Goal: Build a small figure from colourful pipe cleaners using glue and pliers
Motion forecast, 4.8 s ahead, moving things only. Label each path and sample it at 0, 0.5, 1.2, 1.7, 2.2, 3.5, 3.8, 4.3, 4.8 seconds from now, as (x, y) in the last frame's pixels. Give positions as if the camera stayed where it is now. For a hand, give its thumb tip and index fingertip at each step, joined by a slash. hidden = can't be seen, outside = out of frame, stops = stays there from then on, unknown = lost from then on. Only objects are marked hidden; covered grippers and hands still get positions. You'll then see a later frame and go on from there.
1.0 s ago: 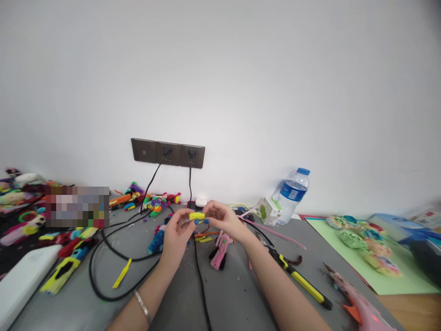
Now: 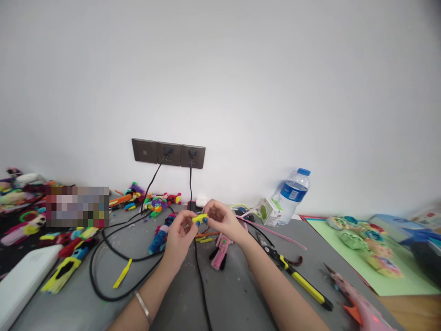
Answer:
right hand: (203, 218)/(206, 216) (204, 218)/(206, 216) (204, 219)/(206, 217) (205, 220)/(205, 214) (205, 225)/(208, 220) (203, 226)/(205, 221) (205, 227)/(205, 221) (207, 228)/(205, 223) (202, 226)/(203, 219)

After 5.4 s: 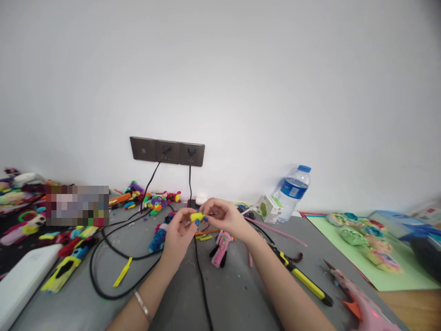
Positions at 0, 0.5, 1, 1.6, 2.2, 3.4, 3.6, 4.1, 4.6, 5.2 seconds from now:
right hand: (204, 219)/(206, 216) (206, 218)/(206, 216) (207, 221)/(206, 218) (205, 221)/(206, 218) (206, 213)/(201, 209) (207, 213)/(201, 211) (206, 213)/(202, 211) (207, 213)/(201, 208) stops

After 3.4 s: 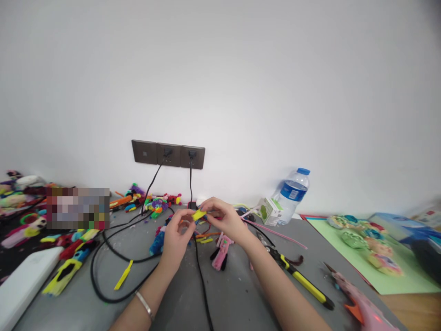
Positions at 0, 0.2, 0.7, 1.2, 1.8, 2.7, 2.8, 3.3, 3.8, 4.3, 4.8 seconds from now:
yellow pipe cleaner figure: (199, 215) (199, 215) (199, 214) (199, 213) (198, 214) (198, 213) (198, 212) (201, 215) (209, 219) (204, 219) (196, 217)
left hand: (194, 222)/(195, 214) (194, 222)/(194, 214) (193, 221)/(193, 213) (194, 220)/(194, 212) (193, 220)/(192, 213) (193, 219)/(192, 214) (193, 219)/(191, 214) (197, 221)/(196, 217) (203, 226)/(203, 221) (198, 226)/(197, 219) (192, 225)/(191, 218)
right hand: (207, 216)/(202, 213) (207, 215)/(203, 213) (207, 215)/(202, 211) (208, 213)/(200, 208) (208, 214)/(199, 209) (218, 209)/(208, 194) (221, 205)/(218, 186) (224, 209)/(217, 207) (226, 231)/(228, 243) (344, 312)/(336, 318) (350, 310)/outside

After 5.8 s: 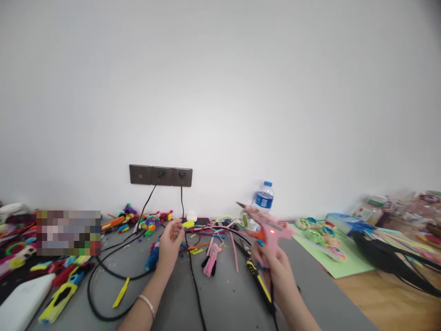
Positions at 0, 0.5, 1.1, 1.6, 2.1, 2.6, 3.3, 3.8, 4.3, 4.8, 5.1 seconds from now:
pink hot glue gun: (269, 227) (227, 226) (221, 232) (221, 232) (220, 232) (221, 230) (222, 230) (225, 229) (277, 216) (329, 283) (324, 284)
left hand: (183, 229)/(182, 223) (187, 232)/(186, 224) (187, 232)/(181, 235) (187, 232)/(182, 236) (188, 232)/(184, 235) (186, 231)/(183, 227) stops
right hand: (259, 239)/(252, 248) (227, 237)/(225, 249) (220, 241)/(219, 254) (219, 241)/(219, 255) (219, 241)/(219, 254) (219, 240)/(220, 254) (220, 240)/(223, 253) (222, 240)/(222, 251) (281, 225)/(268, 235) (322, 282)/(344, 320) unknown

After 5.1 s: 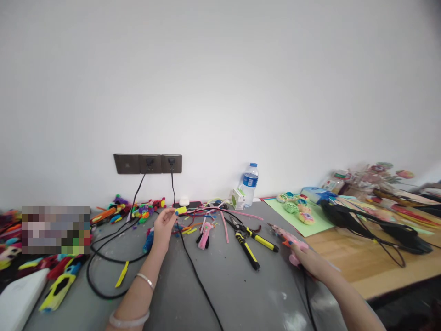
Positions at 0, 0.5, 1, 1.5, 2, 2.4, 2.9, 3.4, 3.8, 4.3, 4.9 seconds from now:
yellow pipe cleaner figure: (181, 211) (183, 209) (185, 210) (185, 210) (187, 211) (188, 212) (191, 214) (192, 217) (191, 216) (192, 217) (188, 213)
short yellow pipe cleaner piece: (191, 231) (191, 231) (190, 229) (189, 228) (188, 227) (201, 203) (199, 206) (195, 213) (194, 213) (194, 215) (191, 212)
left hand: (179, 212)/(175, 211) (180, 212)/(177, 210) (182, 212)/(180, 210) (182, 213)/(180, 207) (184, 213)/(183, 209) (184, 214)/(182, 209) (187, 215)/(186, 212) (187, 216)/(187, 212) (187, 213)/(186, 208) (187, 214)/(187, 209) (184, 212)/(182, 209)

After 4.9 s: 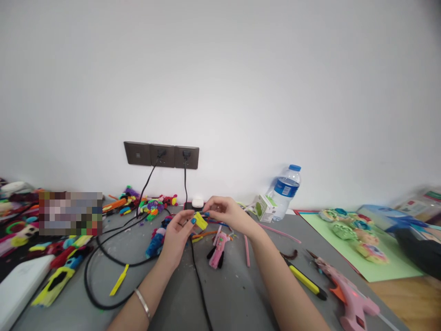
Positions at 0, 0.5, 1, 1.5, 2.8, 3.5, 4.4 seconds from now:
left hand: (195, 218)/(193, 213) (192, 217)/(190, 212) (192, 217)/(189, 212) (192, 218)/(188, 211) (193, 218)/(186, 214) (193, 218)/(186, 214) (193, 218)/(186, 220)
right hand: (207, 213)/(204, 213) (205, 216)/(200, 217) (205, 217)/(200, 217) (205, 219)/(199, 219) stops

